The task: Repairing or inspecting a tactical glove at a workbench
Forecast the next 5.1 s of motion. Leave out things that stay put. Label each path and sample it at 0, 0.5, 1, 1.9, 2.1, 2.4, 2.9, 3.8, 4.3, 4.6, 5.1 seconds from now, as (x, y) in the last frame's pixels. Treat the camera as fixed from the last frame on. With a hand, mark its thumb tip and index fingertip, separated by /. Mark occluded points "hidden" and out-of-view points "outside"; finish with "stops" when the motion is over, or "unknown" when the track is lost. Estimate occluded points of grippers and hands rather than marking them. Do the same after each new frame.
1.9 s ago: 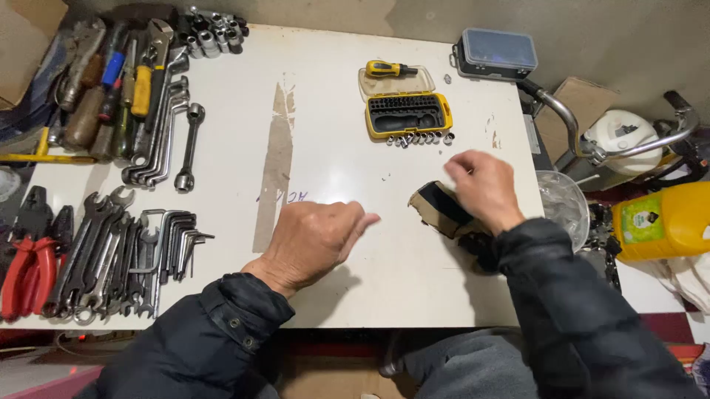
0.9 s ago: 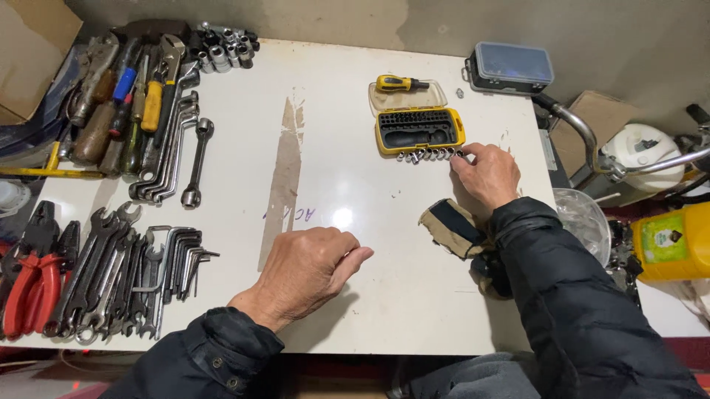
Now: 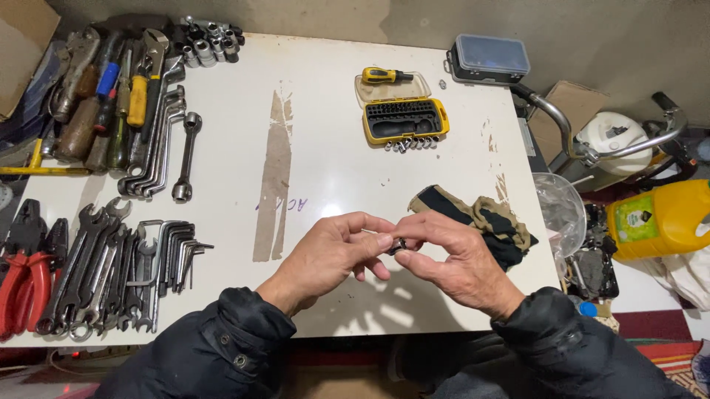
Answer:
tan and black striped cloth: (483, 222) (483, 222) (449, 223) (426, 228) (386, 236) (379, 247) (362, 255) (382, 273) (384, 259) (400, 281) (396, 268)
small chrome socket: (396, 244) (385, 231) (375, 225) (377, 222) hidden hidden hidden hidden hidden hidden hidden
left hand: (390, 239)/(395, 233) (382, 228)/(387, 227) (369, 217)/(378, 223) (373, 209)/(373, 218) (370, 211)/(368, 222) (372, 221)/(369, 232) (364, 234)/(365, 236) (375, 230)/(372, 243) (365, 241)/(359, 239) (376, 235)/(369, 246) (367, 239)/(364, 244)
right hand: (396, 255)/(386, 234) (420, 233)/(420, 211) (457, 222)/(461, 205) (446, 223)/(443, 206) (397, 237)/(388, 220) (386, 246)/(381, 230) (379, 257)/(371, 250) (393, 248)/(395, 242) (378, 255)/(378, 250) (394, 244)/(395, 235) (388, 254)/(380, 243)

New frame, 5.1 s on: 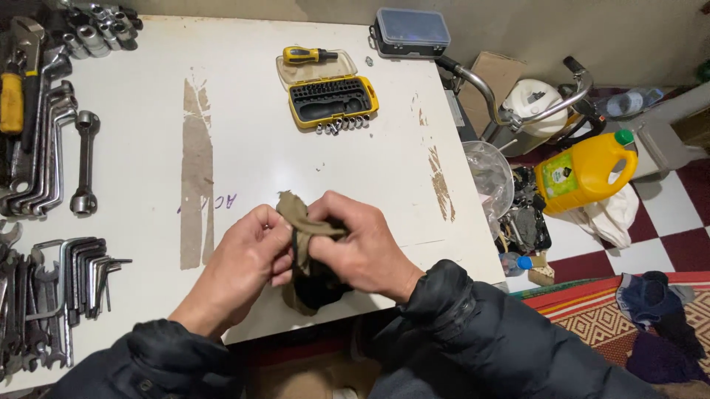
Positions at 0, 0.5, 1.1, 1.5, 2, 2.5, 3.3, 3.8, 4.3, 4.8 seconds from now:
tan and black striped cloth: (308, 255) (314, 228) (327, 206) (310, 217) (295, 235) (307, 233) (310, 249) (296, 237) (301, 247) (307, 257)
left hand: (292, 229)/(290, 234) (267, 199)/(287, 194) (292, 193)/(304, 186) (281, 203)/(291, 201) (272, 200)/(283, 199) (286, 214)/(280, 221) (292, 217)/(277, 230) (298, 220)/(281, 227) (292, 215)/(282, 227) (295, 220)/(279, 230)
right hand: (315, 242)/(304, 231) (322, 212)/(317, 197) (338, 180)/(335, 166) (321, 192)/(318, 175) (307, 211)/(293, 184) (303, 214)/(307, 201) (309, 221)/(313, 204) (312, 235)/(310, 236) (311, 232)/(315, 230) (311, 227)/(315, 214)

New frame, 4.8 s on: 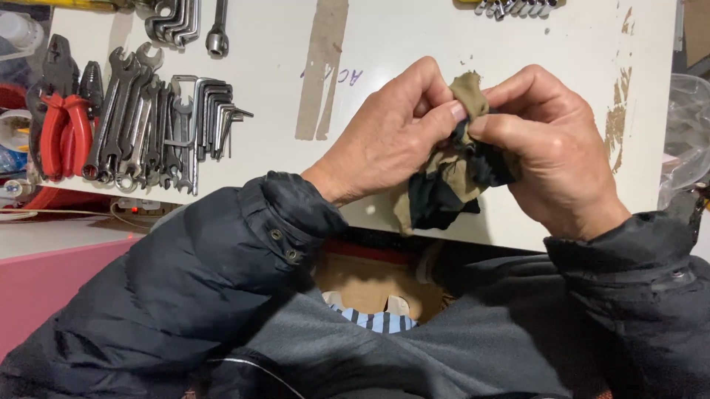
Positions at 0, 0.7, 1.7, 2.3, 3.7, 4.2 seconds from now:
tan and black striped cloth: (455, 161) (458, 159) (454, 163) (464, 145) (462, 106) (462, 126)
left hand: (462, 108)/(438, 117) (471, 100)/(446, 104) (466, 111)/(445, 111) (471, 97)/(455, 99) (439, 80)/(440, 97) (438, 83)/(437, 97)
right hand: (473, 125)/(488, 108) (477, 119)/(493, 100) (470, 128)/(486, 107) (478, 114)/(496, 95) (478, 108)/(478, 90) (481, 88)/(486, 73)

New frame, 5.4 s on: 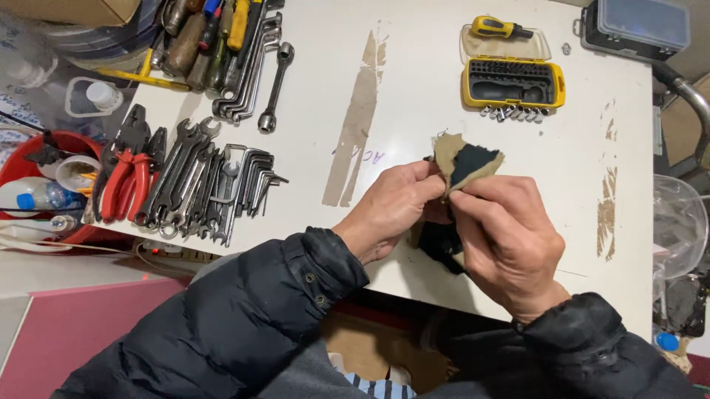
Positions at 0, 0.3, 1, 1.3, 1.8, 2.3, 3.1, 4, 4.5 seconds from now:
tan and black striped cloth: (455, 188) (467, 217) (459, 209) (468, 213) (456, 216) (422, 187) (462, 164) (445, 182) (470, 197)
small chrome socket: (457, 180) (458, 178) hidden hidden hidden hidden hidden (442, 159) (442, 172)
left hand: (459, 180)/(461, 183) (455, 175)/(463, 182) (459, 192)/(462, 199) (462, 190)/(468, 201) (443, 180)/(454, 178) (415, 127)/(425, 138) (381, 121)/(384, 123) (438, 153)/(446, 154) (441, 162)/(446, 173)
right hand: (453, 199)/(450, 199) (493, 178)/(506, 161) (465, 202)/(479, 185) (481, 193)/(488, 178) (475, 196)/(483, 168) (417, 246)/(431, 226) (532, 160)/(517, 158) (464, 206)/(458, 147) (490, 172)/(477, 159)

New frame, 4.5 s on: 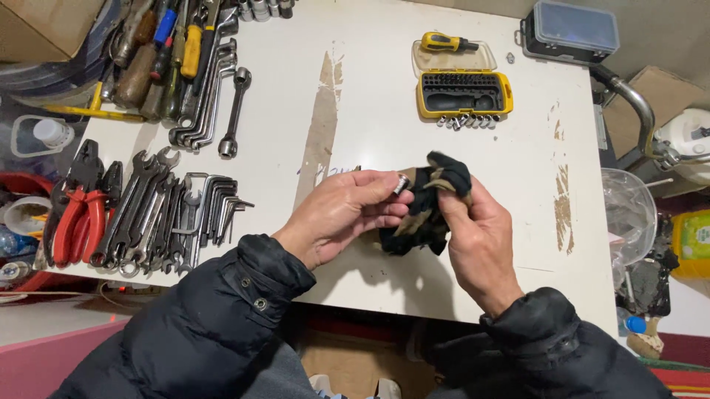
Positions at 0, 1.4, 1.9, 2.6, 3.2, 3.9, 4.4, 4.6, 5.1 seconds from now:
tan and black striped cloth: (427, 207) (415, 215) (395, 210) (396, 220) (415, 220) (398, 216) (402, 227) (413, 232) (404, 228)
small chrome socket: (401, 185) hidden hidden hidden hidden hidden hidden (406, 202) hidden
left hand: (398, 176)/(406, 185) (409, 191)/(419, 195) (404, 190)/(413, 190) (401, 185)/(414, 187) (407, 185)/(419, 192) (403, 188)/(413, 188) (402, 189)/(412, 195) (406, 189)/(418, 196) (404, 188)/(413, 188)
right hand: (443, 182)/(431, 171) (425, 196)/(434, 165) (401, 214)/(403, 195) (407, 215)/(401, 200) (425, 196)/(424, 182) (407, 218)/(405, 201) (412, 208)/(412, 199) (424, 197)/(425, 188) (414, 208)/(412, 194)

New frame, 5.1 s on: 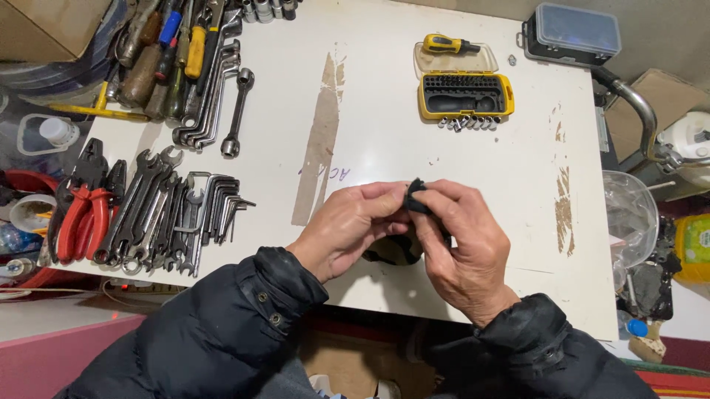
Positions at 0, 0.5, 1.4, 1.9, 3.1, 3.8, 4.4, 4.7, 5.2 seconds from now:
tan and black striped cloth: (406, 227) (407, 243) (416, 229) (400, 235) (423, 232) (417, 227) (420, 238) (415, 240) (417, 260)
left hand: (406, 188)/(416, 188) (412, 191)/(416, 193) (413, 187)/(420, 192) (413, 191)/(421, 192) (414, 193)/(424, 196) (408, 196)/(409, 201) (416, 203)/(412, 198) (412, 205)/(412, 209) (423, 204)/(419, 211)
right hand: (416, 208)/(414, 193) (428, 201)/(427, 188) (434, 196)/(434, 181) (418, 206)/(417, 193) (443, 192)/(441, 180) (422, 212)/(425, 188) (426, 216)/(435, 195) (424, 228)/(426, 213) (429, 217)/(441, 210)

